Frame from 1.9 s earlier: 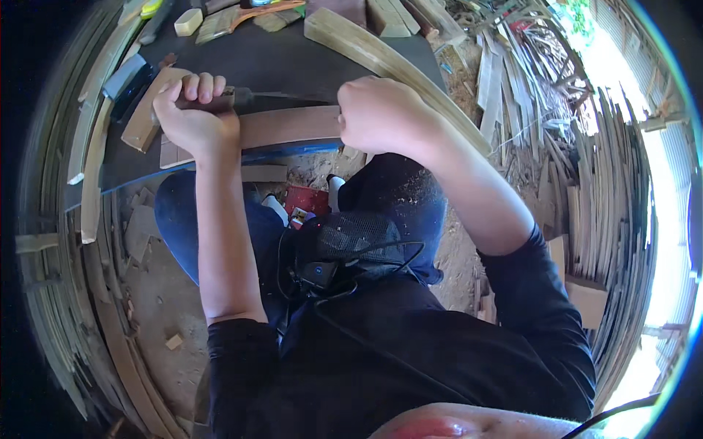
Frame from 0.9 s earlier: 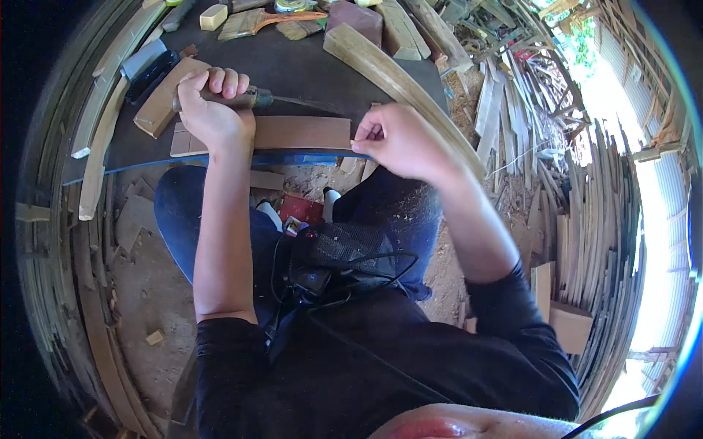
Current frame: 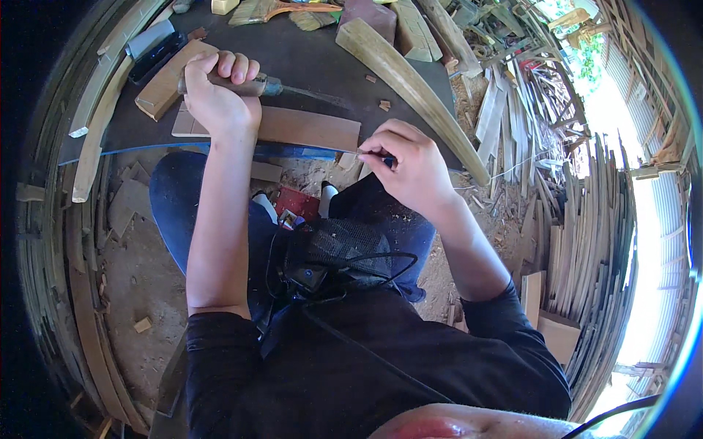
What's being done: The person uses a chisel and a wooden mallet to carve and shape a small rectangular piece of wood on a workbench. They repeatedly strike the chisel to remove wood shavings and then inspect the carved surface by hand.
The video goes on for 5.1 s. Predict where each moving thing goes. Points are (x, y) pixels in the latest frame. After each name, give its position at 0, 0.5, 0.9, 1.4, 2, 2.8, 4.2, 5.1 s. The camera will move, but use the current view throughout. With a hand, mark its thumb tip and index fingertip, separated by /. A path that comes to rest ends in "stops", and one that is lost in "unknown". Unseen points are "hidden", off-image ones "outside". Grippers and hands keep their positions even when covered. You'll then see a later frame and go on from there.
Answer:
wooden-handled chisel: (270, 86) (272, 88) (268, 90) (265, 90) (270, 90) (281, 84) (470, 91) (450, 76)
thin flat wooden slat: (269, 124) (271, 126) (271, 126) (271, 126) (271, 126) (271, 126) (271, 102) (271, 101)
left hand: (211, 57)/(209, 68) (211, 55)/(210, 74) (212, 58)/(208, 70) (210, 59)/(202, 75) (213, 60)/(208, 70) (227, 41)/(235, 46) (341, 105)/(323, 103) (346, 105)/(328, 101)
right hand: (366, 158)/(367, 147) (372, 165)/(361, 151) (368, 173)/(364, 161) (358, 169)/(367, 163) (363, 155)/(362, 151) (352, 85)/(347, 45) (475, 69)/(431, 103) (449, 51)/(412, 95)

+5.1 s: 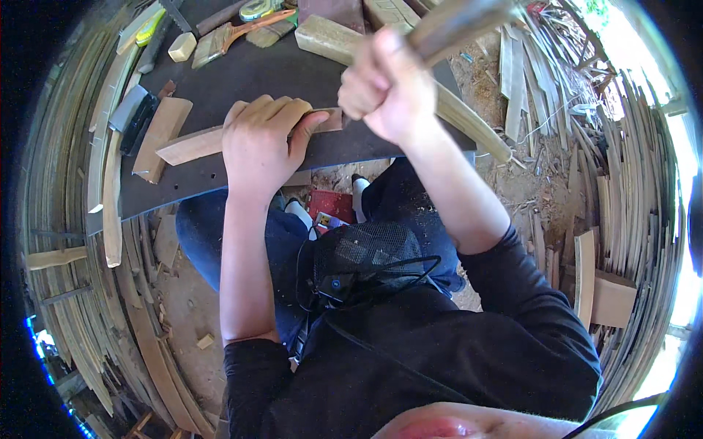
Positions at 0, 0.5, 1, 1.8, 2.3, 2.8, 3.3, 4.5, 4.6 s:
wooden-handled chisel: (411, 50) (430, 53) (447, 58) (419, 78) (447, 77) (414, 77) (437, 79) (451, 69) (405, 82)
right hand: (395, 23)/(378, 86) (429, 17)/(396, 80) (461, 20)/(419, 75) (411, 50)/(395, 99) (444, 46)/(420, 90) (395, 58)/(394, 97) (431, 50)/(415, 92) (425, 42)/(422, 82) (364, 64)/(373, 90)

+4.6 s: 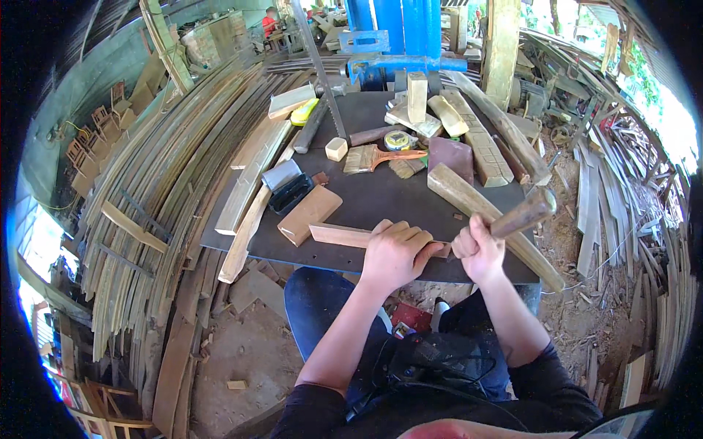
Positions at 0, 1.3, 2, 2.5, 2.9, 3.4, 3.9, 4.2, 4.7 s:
wooden-handled chisel: (497, 228) (525, 223) (476, 146) (442, 164) stops
glossy black case: (291, 194) (291, 194) (291, 194) (291, 194) (289, 195) (290, 193) (289, 177) (436, 235) (451, 223)
left hand: (439, 246)/(425, 245) (437, 247)/(424, 246) (442, 246)/(438, 235) (365, 233)/(359, 241) (279, 206)/(270, 205) (278, 213)/(275, 212) (280, 207)/(277, 207) (402, 261)/(399, 256) (404, 257)/(400, 241)
right hand: (473, 214)/(475, 232) (513, 206)/(506, 233) (473, 153)/(480, 144) (418, 248)/(414, 234) (418, 248)/(420, 240) (422, 243)/(426, 244) (420, 244)/(423, 242) (426, 263)/(439, 215) (430, 247)/(448, 202)

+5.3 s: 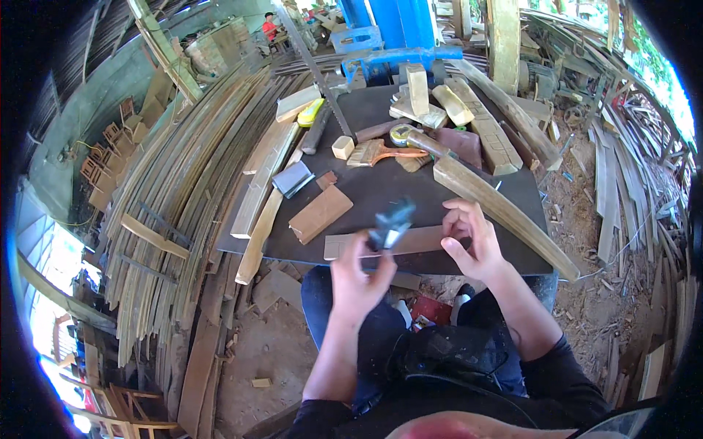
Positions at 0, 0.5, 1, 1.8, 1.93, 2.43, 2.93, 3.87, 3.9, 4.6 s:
long tapered wooden mallet: (509, 215) (509, 215) (509, 215) (509, 215) (509, 215) (509, 215) (509, 215) (509, 215) (509, 215) (613, 241)
thin flat wooden slat: (393, 243) (393, 243) (393, 243) (393, 243) (393, 243) (393, 243) (394, 242) (413, 245) (411, 245) (415, 240)
glossy black case: (392, 225) (297, 202) (305, 192) (310, 196) stops
left hand: (382, 254)/(374, 237) (296, 228)/(288, 209) (295, 216)/(297, 204) (302, 218)/(301, 204) (301, 216)/(299, 200) (379, 258)/(384, 244) (392, 253)/(380, 228) (423, 251)/(416, 228) (425, 251)/(419, 228) (434, 169)/(433, 137)
right hand: (437, 246)/(448, 207) (438, 234)/(441, 212) (439, 233)/(439, 218) (438, 232)/(438, 224) (437, 233)/(437, 226) (506, 215)/(507, 198) (504, 225)/(517, 202) (504, 224)/(517, 201) (505, 225)/(517, 202) (598, 249)/(601, 237)

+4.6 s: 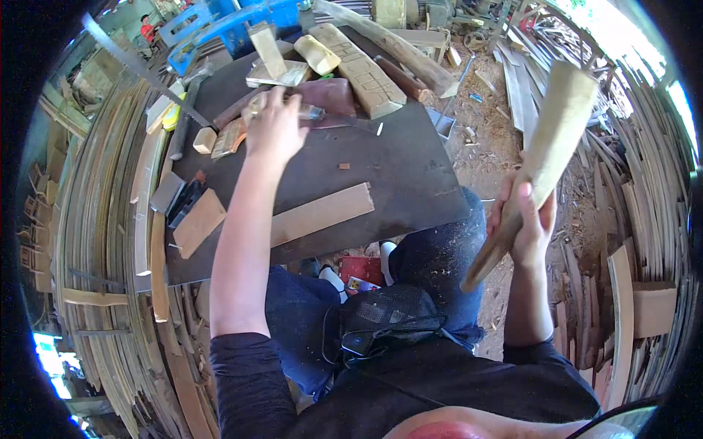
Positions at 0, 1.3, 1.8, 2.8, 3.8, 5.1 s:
wooden-handled chisel: (312, 112) (151, 114) (284, 176) (336, 156) (345, 123) (346, 119)
long tapered wooden mallet: (540, 170) (438, 182) (439, 170) (440, 161) (431, 153) (487, 161)
left hand: (303, 131)/(295, 96) (143, 133)/(143, 105) (223, 165)/(199, 120) (332, 137)/(305, 103) (377, 125)/(357, 91) (373, 118)/(358, 100)
right hand: (521, 183)/(523, 166) (425, 155)/(423, 156) (428, 152)/(427, 156) (426, 154)/(427, 155) (435, 159)/(391, 30) (454, 168)/(403, 26)

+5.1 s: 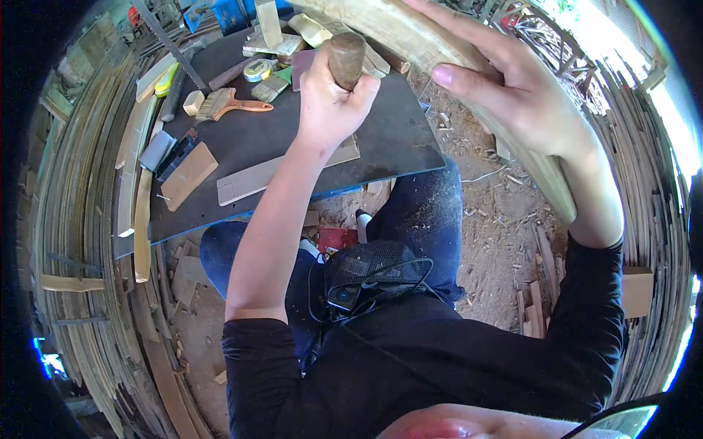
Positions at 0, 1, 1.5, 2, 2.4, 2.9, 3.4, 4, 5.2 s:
wooden-handled chisel: (346, 68) (275, 140) (271, 142) (279, 126) (287, 132) (289, 133) (285, 131) (295, 134) (290, 135)
long tapered wooden mallet: (461, 64) (350, 123) (343, 124) (379, 129) (387, 137) (389, 140) (387, 138) (386, 141) (382, 144)
left hand: (368, 70)/(357, 55) (245, 129)/(241, 130) (247, 128)/(240, 127) (265, 106)/(251, 104) (267, 106)/(253, 99) (266, 110)/(257, 103) (263, 107)/(249, 100) (269, 105)/(253, 98) (255, 101)/(252, 94)
right hand: (439, 81)/outside (355, 146)/(362, 114) (353, 142)/(350, 115) (370, 154)/(378, 135) (377, 150)/(377, 138) (376, 154)/(376, 139) (376, 157)/(376, 140) (375, 156)/(377, 142) (373, 159)/(377, 132)

